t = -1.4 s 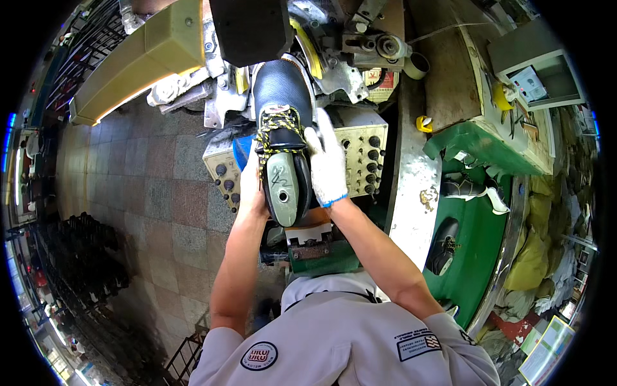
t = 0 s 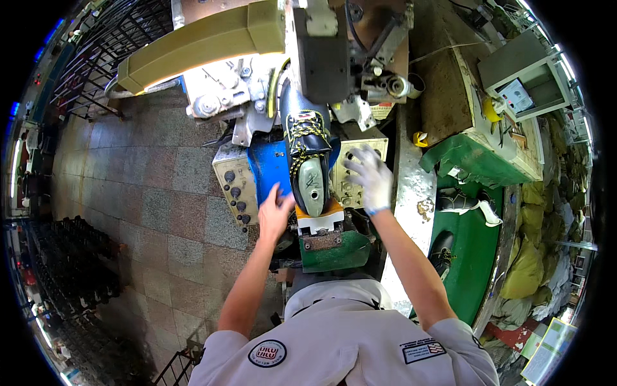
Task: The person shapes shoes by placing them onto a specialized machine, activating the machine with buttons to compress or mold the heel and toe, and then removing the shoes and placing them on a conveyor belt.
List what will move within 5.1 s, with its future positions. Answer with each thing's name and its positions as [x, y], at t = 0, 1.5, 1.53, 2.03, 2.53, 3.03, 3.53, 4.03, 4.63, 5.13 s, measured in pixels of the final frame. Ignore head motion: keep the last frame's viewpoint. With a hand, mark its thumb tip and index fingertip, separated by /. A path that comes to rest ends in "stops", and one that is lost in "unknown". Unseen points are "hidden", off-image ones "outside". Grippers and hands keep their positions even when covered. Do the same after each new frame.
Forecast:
black shoe with orange-edged insole: hidden [431, 252] [433, 253] [461, 267] [449, 271] stops
black shoe with orange-edged insole: [458, 203] [458, 203] [458, 203] [458, 203] [455, 206] [442, 209] [335, 185] [307, 142] stops
left hand: [292, 196]/[276, 185] [422, 224]/[419, 219] [426, 230]/[421, 225] [402, 242]/[398, 235] [397, 247]/[392, 242] [413, 196]/[402, 183] [301, 168]/[290, 155] [286, 147]/[299, 142] [280, 166]/[300, 156] [286, 146]/[291, 132]
right hand: [368, 156]/[364, 146] [449, 237]/[441, 212] [450, 240]/[443, 217] [455, 255]/[469, 249] [449, 203]/[445, 209] [450, 221]/[432, 204] [360, 172]/[337, 170] [328, 132]/[316, 135] [331, 126]/[315, 133] [324, 132]/[312, 140]

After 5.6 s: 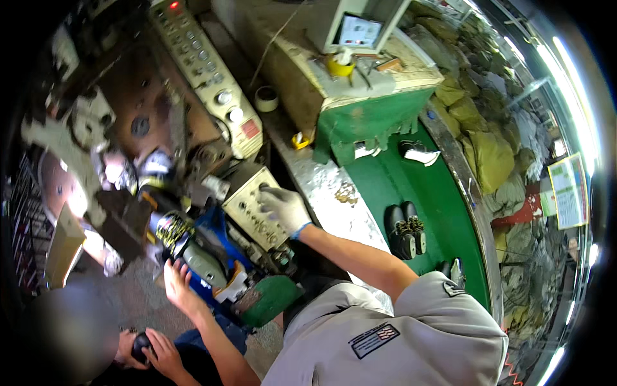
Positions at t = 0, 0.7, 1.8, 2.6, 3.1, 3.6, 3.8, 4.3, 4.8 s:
black shoe with yellow laces: hidden hidden hidden hidden hidden hidden hidden [220, 275] [180, 257]
black shoe with orange-edged insole: [185, 246] [183, 242] [170, 238] [320, 273] [397, 231] [425, 219] [432, 233] stops
metal pliers: [362, 73] [363, 68] [216, 320] hidden hidden hidden [115, 307] stops
left hand: [171, 265]/[171, 257] [199, 251]/[171, 251] [202, 267]/[181, 269] [271, 273]/[270, 255] [336, 233]/[325, 223] [213, 311]/[208, 306] [198, 302]/[194, 299] [222, 269]/[210, 283] [177, 262]/[149, 250]
right hand: [267, 193]/[266, 190] [357, 82]/[362, 83] [218, 367]/[179, 333] [331, 240]/[305, 230] [391, 212]/[382, 204] [419, 223]/[426, 209] [425, 230]/[426, 223] [365, 242]/[366, 227] [295, 244]/[294, 201]

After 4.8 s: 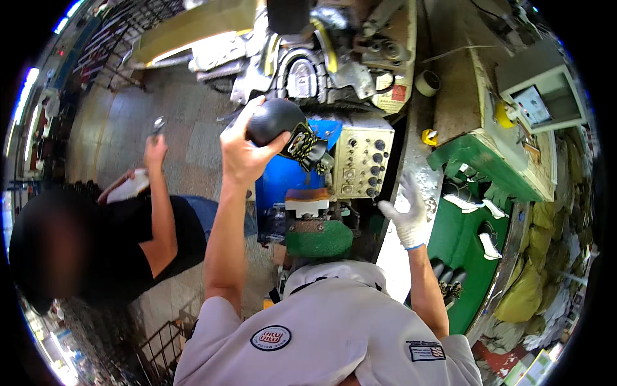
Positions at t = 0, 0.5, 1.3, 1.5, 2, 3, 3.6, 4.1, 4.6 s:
black shoe with yellow laces: [287, 133] [424, 197] [450, 246] [449, 252] stops
black shoe with blue-edged insole: [489, 240] [489, 240] [489, 240] [489, 240] [490, 245] [396, 178] [307, 116] stops
left hand: [286, 135]/[267, 104] [446, 182]/[437, 154] [427, 205]/[424, 199] [412, 203]/[408, 197] [384, 217]/[379, 213] [364, 145]/[358, 142] [283, 121]/[292, 123] [280, 117]/[302, 123] [284, 119]/[305, 120]
right hand: [383, 206]/[410, 173] [423, 240]/[426, 216] [449, 256]/[449, 257] [444, 251]/[442, 258] [484, 235]/[475, 244] [409, 184]/[389, 173] [329, 113]/[321, 110] [328, 114]/[316, 115] [327, 115]/[315, 120]

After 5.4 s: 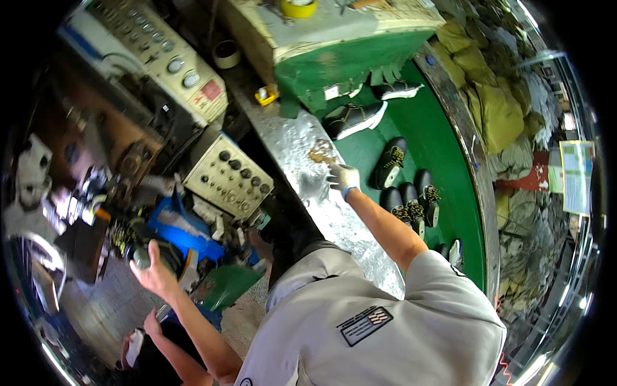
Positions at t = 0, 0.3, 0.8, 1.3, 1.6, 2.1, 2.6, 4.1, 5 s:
black shoe with blue-edged insole: [135, 246] [134, 247] [133, 245] [128, 240] [127, 244] hidden hidden [224, 263] [186, 275]
black shoe with blue-edged insole: [354, 120] [353, 122] [354, 128] [254, 190] [197, 245] [143, 257] [133, 236] [141, 252] [141, 252]
left hand: [147, 246]/[139, 252] [147, 250]/[142, 256] [153, 248]/[143, 253] [159, 241]/[140, 241] [160, 246]/[137, 243] [146, 254]/[149, 243] [137, 239]/[150, 224] [221, 262]/[213, 256] [202, 325]/[163, 319]
right hand: [329, 163]/[329, 166] [351, 128]/[354, 136] [359, 125]/[351, 126] [287, 175]/[259, 184] [229, 214]/[219, 217] [157, 229]/[155, 225] [146, 208]/[148, 213] [228, 195]/[223, 193] [182, 308]/[172, 267]

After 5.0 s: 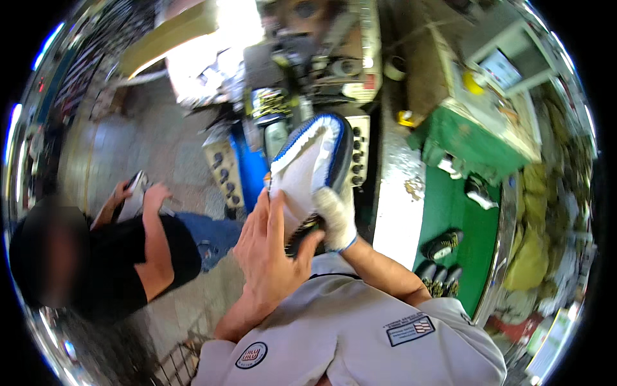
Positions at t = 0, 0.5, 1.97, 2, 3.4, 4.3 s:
black shoe with blue-edged insole: [308, 179] [395, 221] [443, 254] stops
black shoe with white toe lining: [479, 191] [479, 191] [445, 203] [439, 200] [273, 118] [278, 114]
left hand: [305, 227]/[271, 191] [425, 197]/[417, 196] [406, 176]/[401, 168] [408, 170]/[403, 161] [253, 104]/[261, 97] [255, 119]/[276, 115]
right hand: [320, 193]/[317, 159] [435, 208]/[421, 200] [455, 213]/[444, 197] [449, 210]/[438, 195] [292, 108]/[291, 101] [297, 105]/[295, 104]

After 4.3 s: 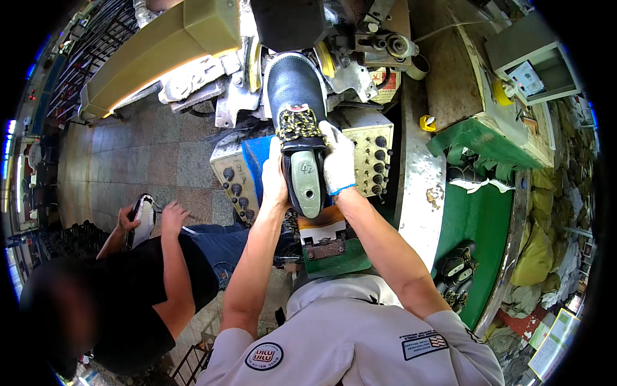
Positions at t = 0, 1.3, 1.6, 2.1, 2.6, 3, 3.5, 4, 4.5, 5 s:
black shoe with blue-edged insole: [268, 202] [268, 202] [268, 202] [268, 202] [268, 202] [280, 205] [291, 208] [269, 244] [397, 249] [454, 259]
black shoe with white toe lining: [299, 133] [297, 138] [299, 133] [301, 131] [300, 133] [301, 160] [301, 160] [301, 160] [301, 160] [288, 147]
left hand: [273, 142]/[297, 134] [274, 140]/[301, 137] [279, 141]/[305, 135] [279, 140]/[304, 135] [277, 143]/[304, 139] [276, 173]/[280, 170] [310, 214]/[286, 216] [267, 265]/[257, 234] [317, 230]/[317, 226] [290, 159]/[277, 152]
right hand: [322, 124]/[317, 119] [329, 125]/[318, 123] [331, 123]/[323, 121] [328, 126]/[320, 126] [327, 129]/[318, 132] [352, 134]/[344, 137] [408, 196]/[405, 189] [409, 207]/[396, 190] [417, 199]/[391, 189] [463, 224]/[462, 235]

